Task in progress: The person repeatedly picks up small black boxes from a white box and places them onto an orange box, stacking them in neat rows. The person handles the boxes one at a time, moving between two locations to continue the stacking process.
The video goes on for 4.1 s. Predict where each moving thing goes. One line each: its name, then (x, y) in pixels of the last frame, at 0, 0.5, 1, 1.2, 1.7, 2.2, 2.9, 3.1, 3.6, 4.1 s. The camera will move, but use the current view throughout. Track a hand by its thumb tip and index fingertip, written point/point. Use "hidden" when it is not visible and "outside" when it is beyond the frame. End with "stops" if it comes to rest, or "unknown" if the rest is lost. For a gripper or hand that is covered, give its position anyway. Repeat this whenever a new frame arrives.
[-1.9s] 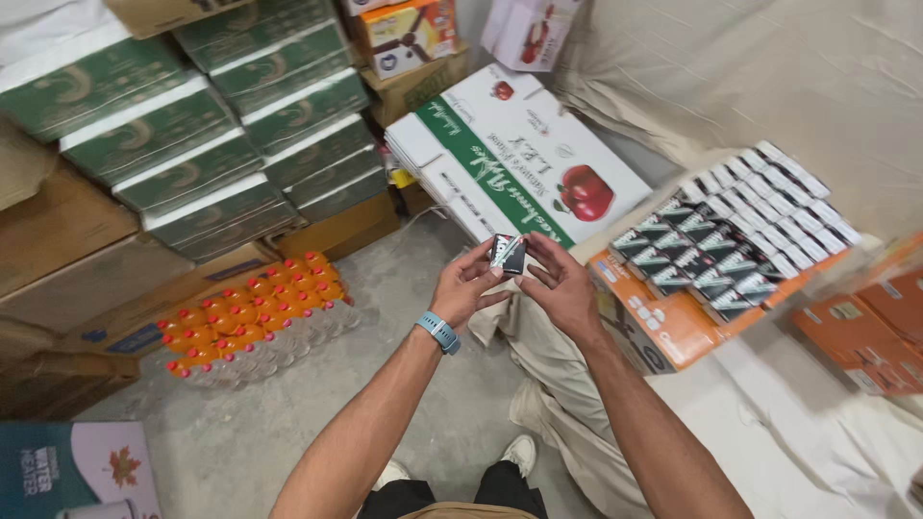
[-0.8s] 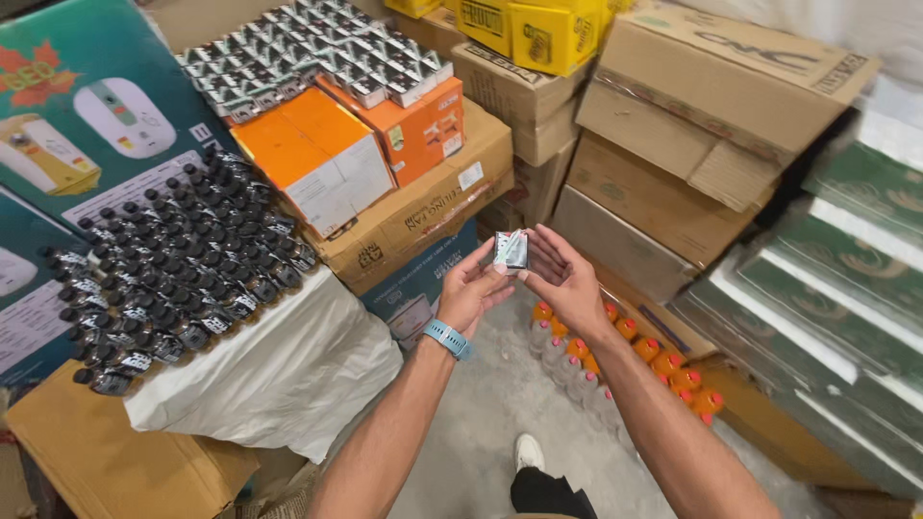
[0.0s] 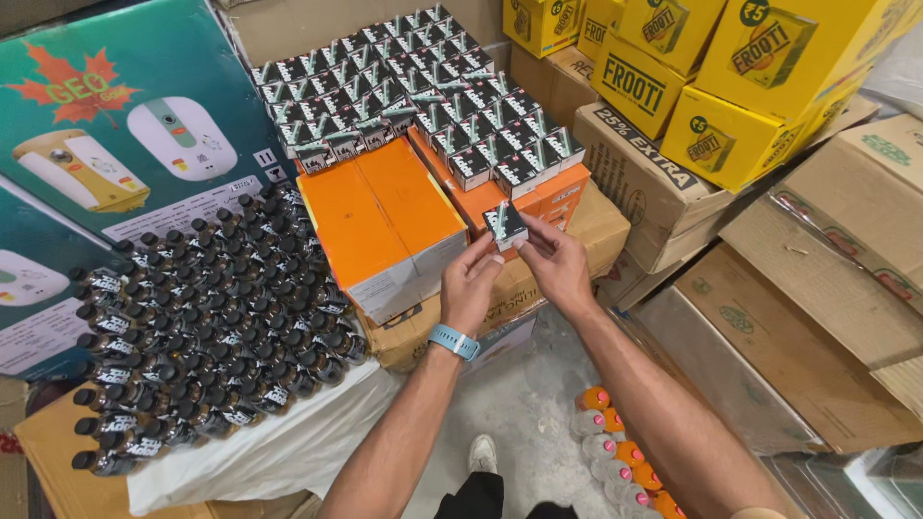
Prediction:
small black drink carton: (505, 223) (484, 193) (485, 200) stops
left hand: (503, 258)/(490, 232) (480, 233)/(474, 209) (477, 227)/(474, 204) (493, 257)/(497, 202) (554, 419)/(600, 358) outside unknown
right hand: (514, 242)/(519, 211) (500, 214)/(508, 205) (522, 216)/(522, 206) (554, 239)/(568, 193) (633, 444)/(673, 390) outside unknown

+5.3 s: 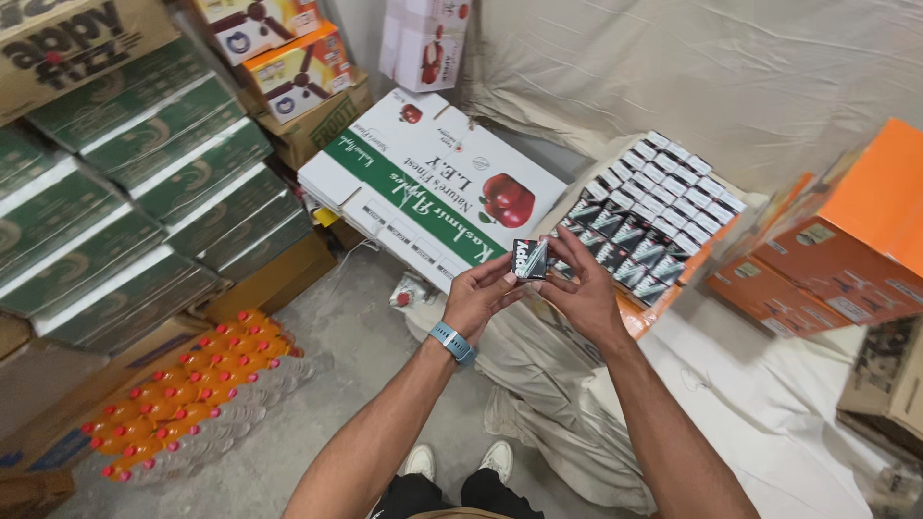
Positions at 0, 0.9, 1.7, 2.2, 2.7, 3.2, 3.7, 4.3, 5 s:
small black drink carton: (531, 258) outside outside outside outside outside stops
left hand: (517, 277)/(511, 254) outside outside outside outside unknown
right hand: (531, 289)/(559, 227) outside outside outside outside outside outside outside outside

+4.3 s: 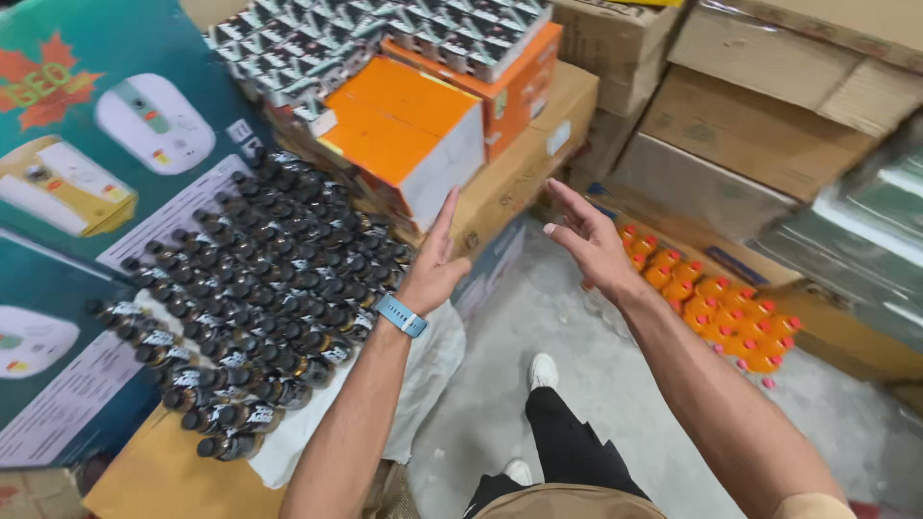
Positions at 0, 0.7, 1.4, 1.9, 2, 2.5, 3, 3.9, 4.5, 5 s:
small black drink carton: hidden hidden outside outside outside outside outside outside (882, 398) (557, 263)
left hand: (466, 265)/(457, 184) outside outside outside outside outside outside outside (857, 417)/(827, 375) (557, 283)/(532, 264)
right hand: (546, 229)/(550, 180) outside outside outside outside outside outside outside (907, 457)/outside (585, 292)/(574, 214)

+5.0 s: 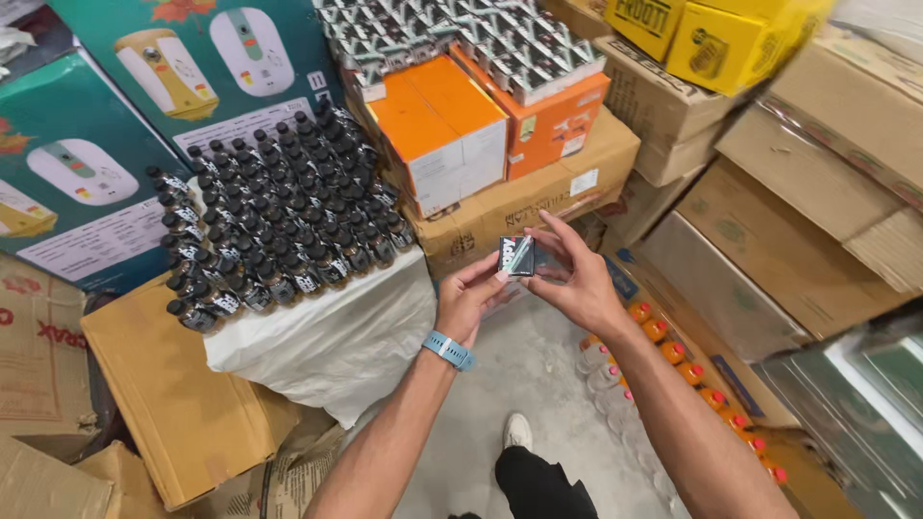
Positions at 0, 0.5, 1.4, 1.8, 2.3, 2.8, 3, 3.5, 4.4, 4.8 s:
small black drink carton: (516, 255) (417, 149) (383, 106) stops
left hand: (510, 273)/(501, 253) (418, 183)/(405, 151) (390, 140)/(378, 115) (389, 136)/(372, 105) (412, 152)/(410, 101) (463, 288)/(488, 233) (510, 350)/(555, 303) outside unknown
right hand: (525, 284)/(541, 214) (426, 169)/(421, 124) (398, 119)/(396, 87) (403, 118)/(405, 90) (468, 140)/(470, 111) (537, 297)/(563, 262) (591, 402)/(628, 368) outside unknown

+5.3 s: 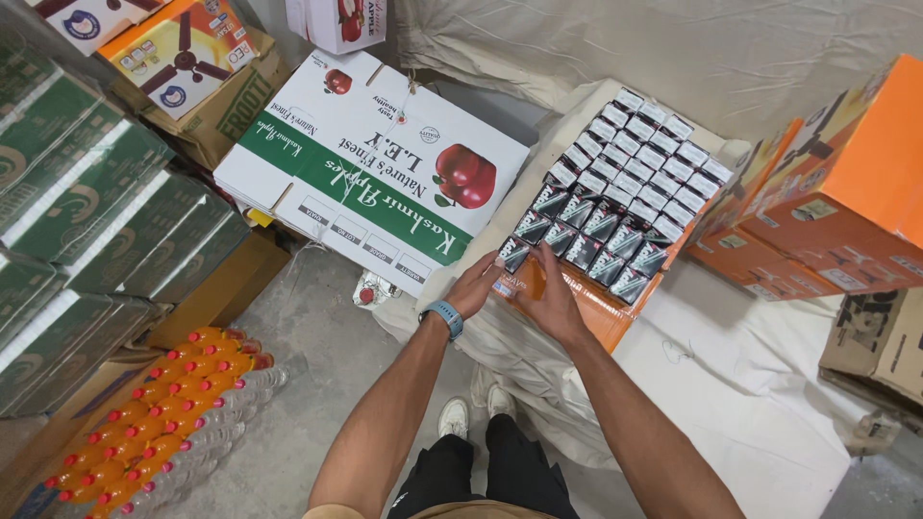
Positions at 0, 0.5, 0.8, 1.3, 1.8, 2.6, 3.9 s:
small black drink carton: (512, 254) (504, 267) (475, 230) (266, 307) outside outside outside
left hand: (503, 262)/(498, 253) (498, 286)/(497, 259) (470, 248)/(455, 214) (280, 332)/(245, 302) outside outside outside
right hand: (516, 297)/(542, 239) (502, 290)/(525, 238) (485, 252)/(511, 175) (299, 329)/(280, 225) outside outside outside

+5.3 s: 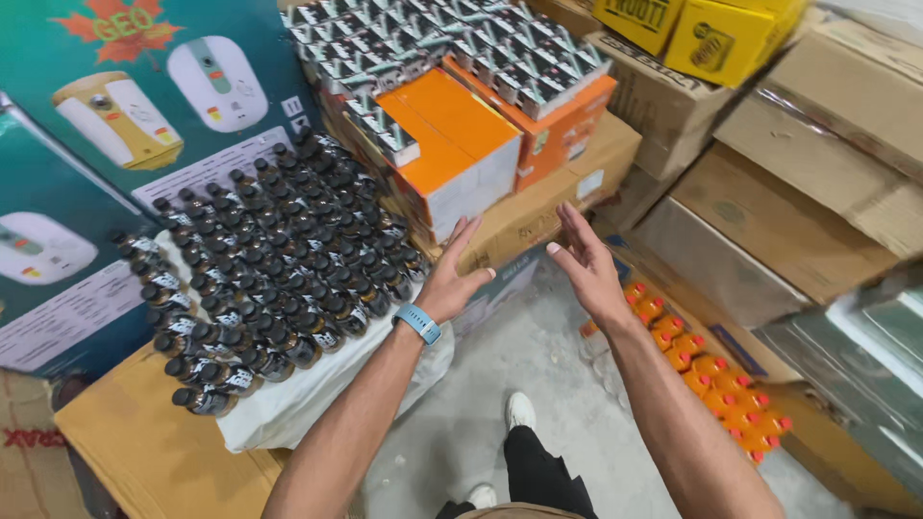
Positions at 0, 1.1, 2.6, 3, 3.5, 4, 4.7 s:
left hand: (494, 273)/(482, 217) outside outside outside unknown
right hand: (549, 246)/(563, 203) outside unknown

